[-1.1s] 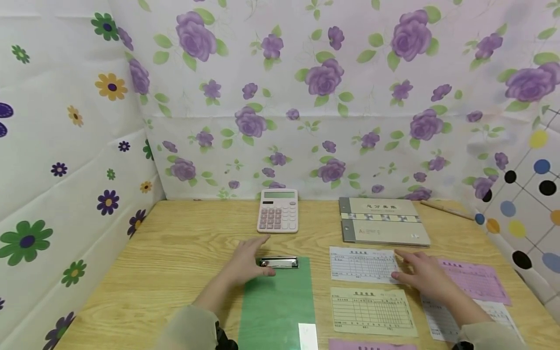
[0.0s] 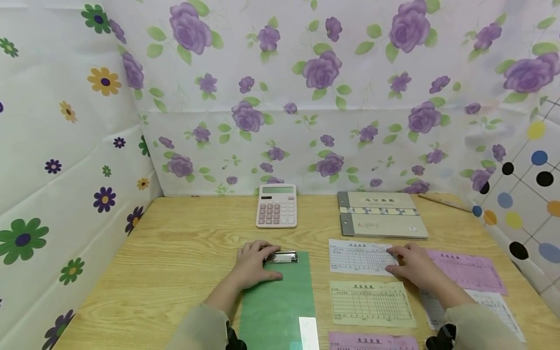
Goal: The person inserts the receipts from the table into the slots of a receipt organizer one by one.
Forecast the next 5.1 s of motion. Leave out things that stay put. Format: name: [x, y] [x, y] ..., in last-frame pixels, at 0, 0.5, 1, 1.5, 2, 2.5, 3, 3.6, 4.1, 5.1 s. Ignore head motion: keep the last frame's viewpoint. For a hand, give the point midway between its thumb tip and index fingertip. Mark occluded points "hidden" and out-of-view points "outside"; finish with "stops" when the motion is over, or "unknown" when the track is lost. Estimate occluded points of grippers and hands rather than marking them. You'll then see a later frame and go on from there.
white receipt: [363, 259] [364, 258] [363, 258] [365, 254] [368, 249] [353, 256] [334, 271] [314, 280] [296, 290] [280, 295]
right hand: [379, 257] [379, 257] [382, 250] [385, 247] [387, 240] [374, 246] [353, 256] [332, 263] [316, 270] [299, 274]

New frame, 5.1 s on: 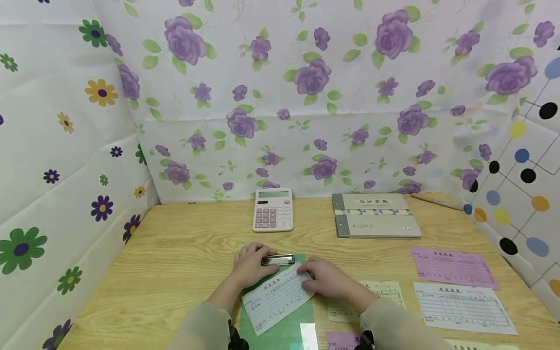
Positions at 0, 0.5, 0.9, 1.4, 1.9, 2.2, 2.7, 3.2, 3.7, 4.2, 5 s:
white receipt: [277, 297] [275, 298] [274, 298] [274, 295] [276, 283] [275, 280] [275, 278] stops
green clipboard: [278, 330] [278, 330] [278, 327] [279, 324] [280, 313] [280, 309] stops
right hand: [296, 276] [294, 278] [293, 278] [295, 276] [296, 271] [295, 270] [294, 267] [294, 267] [301, 269] [324, 270] [358, 273]

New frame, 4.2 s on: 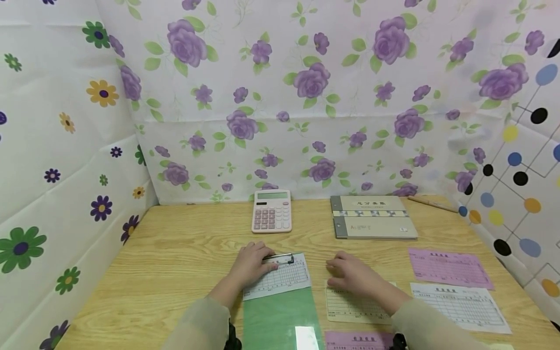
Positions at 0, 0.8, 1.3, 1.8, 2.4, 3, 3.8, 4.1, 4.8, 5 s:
yellow receipt: [362, 304] [362, 304] [362, 304] [364, 302] [363, 299] [362, 296] [359, 294] [358, 286] [355, 276] [351, 272]
right hand: [322, 270] [357, 273] [371, 285] [378, 296] [381, 294] [379, 290] [377, 285] [375, 273] [374, 260] [371, 257]

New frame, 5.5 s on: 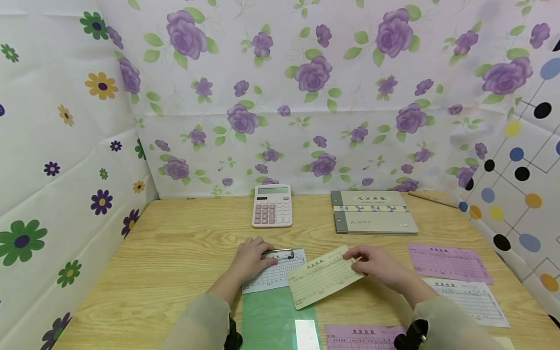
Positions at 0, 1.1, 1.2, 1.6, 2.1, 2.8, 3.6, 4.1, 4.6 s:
yellow receipt: [325, 277] [285, 290] [282, 290] [280, 291] [278, 288] [276, 283] [276, 272] stops
green clipboard: [279, 300] [279, 300] [279, 300] [279, 300] [283, 317] [285, 309] [284, 301] stops
right hand: [343, 260] [302, 269] [300, 269] [297, 270] [296, 268] [293, 266] [291, 257] stops

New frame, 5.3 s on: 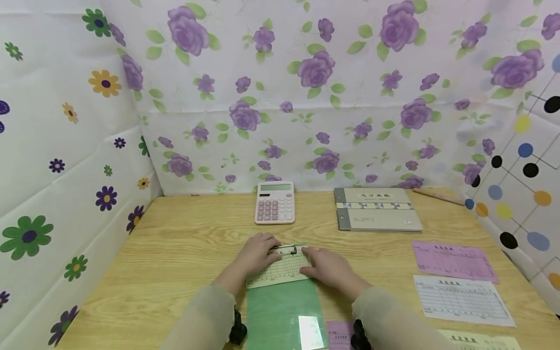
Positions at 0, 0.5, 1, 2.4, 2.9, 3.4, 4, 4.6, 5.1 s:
pink receipt: [339, 335] [339, 335] [339, 335] [369, 326] [366, 322] [366, 316] [360, 308] [360, 308] [358, 304]
right hand: [297, 257] [320, 266] [339, 282] [369, 294] [383, 306] [381, 301] [382, 298] [381, 297] [381, 289]

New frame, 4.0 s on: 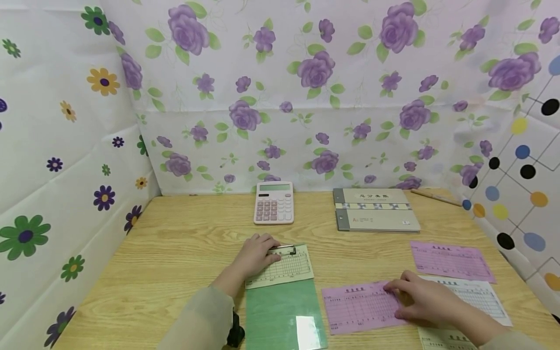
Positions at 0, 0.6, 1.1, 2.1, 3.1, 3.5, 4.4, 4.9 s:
pink receipt: [363, 307] [362, 308] [361, 304] [364, 275] [309, 283] [291, 290] [280, 287] [282, 284]
green clipboard: [283, 297] [283, 297] [283, 297] [283, 297] [283, 297] [283, 297] [283, 297] [286, 317]
right hand: [381, 298] [380, 297] [381, 289] [383, 256] [327, 262] [309, 267] [298, 268] [298, 267]

